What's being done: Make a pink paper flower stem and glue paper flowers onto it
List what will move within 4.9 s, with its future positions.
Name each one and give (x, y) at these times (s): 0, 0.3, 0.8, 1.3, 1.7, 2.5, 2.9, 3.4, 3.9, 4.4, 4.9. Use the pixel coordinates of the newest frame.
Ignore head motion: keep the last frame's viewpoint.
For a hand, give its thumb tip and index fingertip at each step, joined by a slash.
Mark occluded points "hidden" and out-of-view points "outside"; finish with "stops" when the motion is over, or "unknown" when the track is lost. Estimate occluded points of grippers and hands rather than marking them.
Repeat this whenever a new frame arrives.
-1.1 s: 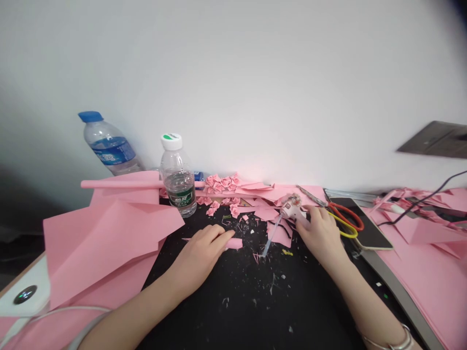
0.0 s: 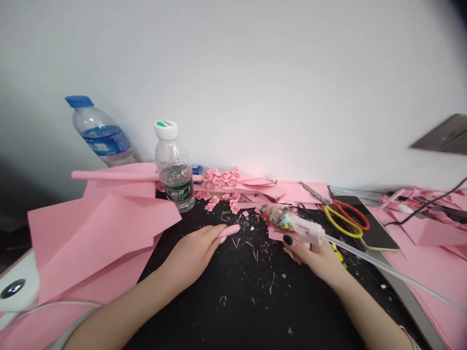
rolled pink paper stem: (222, 233) (222, 232) (221, 235) (229, 250) (236, 264) (235, 259) (234, 255) (236, 258) (237, 257) (234, 254) (238, 260)
pale pink hot glue gun: (289, 223) (286, 229) (266, 234) (267, 238) stops
left hand: (221, 237)/(232, 229) (224, 232)/(234, 226) (226, 236)/(230, 232) (233, 252)/(231, 258) (241, 268)/(235, 274) (237, 261)/(234, 270) (235, 257)/(233, 265) (236, 260)/(233, 268) (240, 261)/(236, 267) (235, 258)/(231, 264) (236, 260)/(240, 251)

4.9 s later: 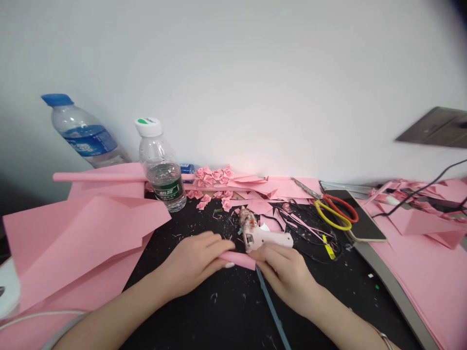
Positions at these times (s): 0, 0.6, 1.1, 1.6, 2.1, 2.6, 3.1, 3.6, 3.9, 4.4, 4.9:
rolled pink paper stem: (228, 257) (215, 233) (210, 223) (211, 226) (210, 228) (210, 226) stops
pale pink hot glue gun: (256, 234) (256, 234) (256, 233) (261, 239) (258, 245) (258, 244) (257, 244) (256, 245) (260, 243) (244, 241) (244, 241)
left hand: (226, 256)/(231, 248) (227, 238)/(234, 246) (215, 223)/(219, 223) (215, 220)/(214, 225) (216, 222)/(215, 227) (213, 220)/(211, 226) (213, 221)/(211, 226) (214, 220)/(212, 226) (210, 219)/(210, 224) (207, 216)/(207, 223) (212, 219)/(211, 225)
right hand: (259, 257)/(250, 261) (257, 259)/(246, 254) (270, 244)/(260, 226) (262, 251)/(265, 250) (260, 256)/(268, 260) (260, 255)/(271, 258) (261, 255)/(270, 258) (260, 254)/(274, 259) (267, 249)/(266, 244) (269, 228)/(258, 218) (232, 202)/(229, 204)

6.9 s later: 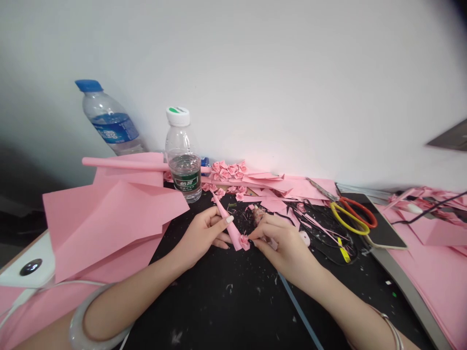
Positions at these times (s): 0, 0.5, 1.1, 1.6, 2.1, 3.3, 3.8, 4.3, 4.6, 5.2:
rolled pink paper stem: (228, 224) (228, 223) (229, 224) (229, 224) (228, 222) (229, 223) (226, 223) (224, 222) (217, 221) (221, 224)
pale pink hot glue gun: (267, 229) (267, 229) (267, 229) (267, 229) (267, 229) (267, 229) (275, 232) (309, 222) (303, 232) (295, 232)
small pink paper flower: (244, 242) (243, 242) (242, 243) (242, 243) (244, 241) (246, 242) (246, 242) (252, 231) (248, 204) (252, 206)
right hand: (256, 237)/(250, 244) (254, 238)/(247, 246) (253, 239)/(246, 247) (252, 238)/(246, 246) (255, 243)/(246, 240) (280, 227)/(269, 216) (293, 243)/(279, 224) (300, 231)/(297, 222) (294, 241)/(296, 244) (288, 241)/(293, 245)

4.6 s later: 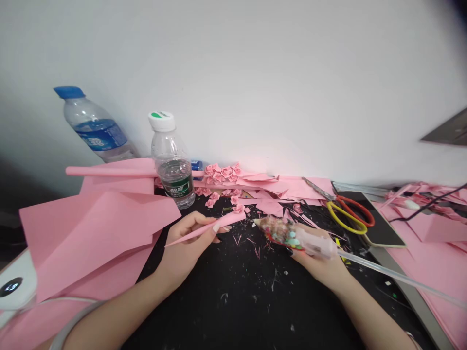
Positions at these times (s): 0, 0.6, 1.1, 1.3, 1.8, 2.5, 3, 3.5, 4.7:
rolled pink paper stem: (209, 228) (212, 231) (211, 230) (209, 228) (206, 245) (207, 242) (211, 238) (218, 249) (220, 249)
pale pink hot glue gun: (296, 237) (289, 237) (285, 241) (279, 234) (264, 242) stops
small pink paper flower: (239, 209) (244, 212) (241, 210) (237, 205) (236, 224) (234, 220) (235, 209) (243, 216) (245, 216)
small pink paper flower: (234, 199) (234, 199) (234, 199) (234, 199) (234, 199) (234, 198) (254, 216) (253, 223) (251, 224)
left hand: (218, 225)/(215, 225) (223, 231)/(220, 232) (220, 227)/(218, 229) (216, 224)/(216, 225) (214, 237)/(218, 244) (215, 236)/(222, 238) (218, 237)/(224, 235) (221, 250)/(232, 247) (224, 252)/(235, 248)
right hand: (289, 246)/(292, 248) (283, 246)/(288, 250) (283, 244)/(282, 239) (286, 242)/(278, 227) (281, 221)/(272, 216) (242, 195)/(239, 199) (266, 219)/(261, 222) (268, 228)/(261, 230) (266, 232)/(257, 231)

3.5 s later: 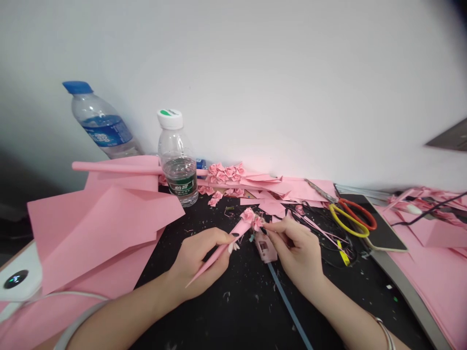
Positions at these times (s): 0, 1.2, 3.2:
rolled pink paper stem: (222, 248) (224, 248) (224, 227)
left hand: (225, 249)/(236, 246) (227, 251)/(239, 247) (231, 226)/(235, 223)
right hand: (272, 229)/(265, 230) (269, 232)/(261, 231) (349, 213)/(349, 209)

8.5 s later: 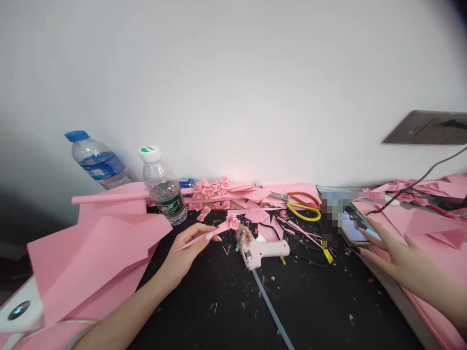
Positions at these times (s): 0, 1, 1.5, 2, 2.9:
right hand: (360, 246)/(363, 216) (348, 234)/(356, 206) unknown

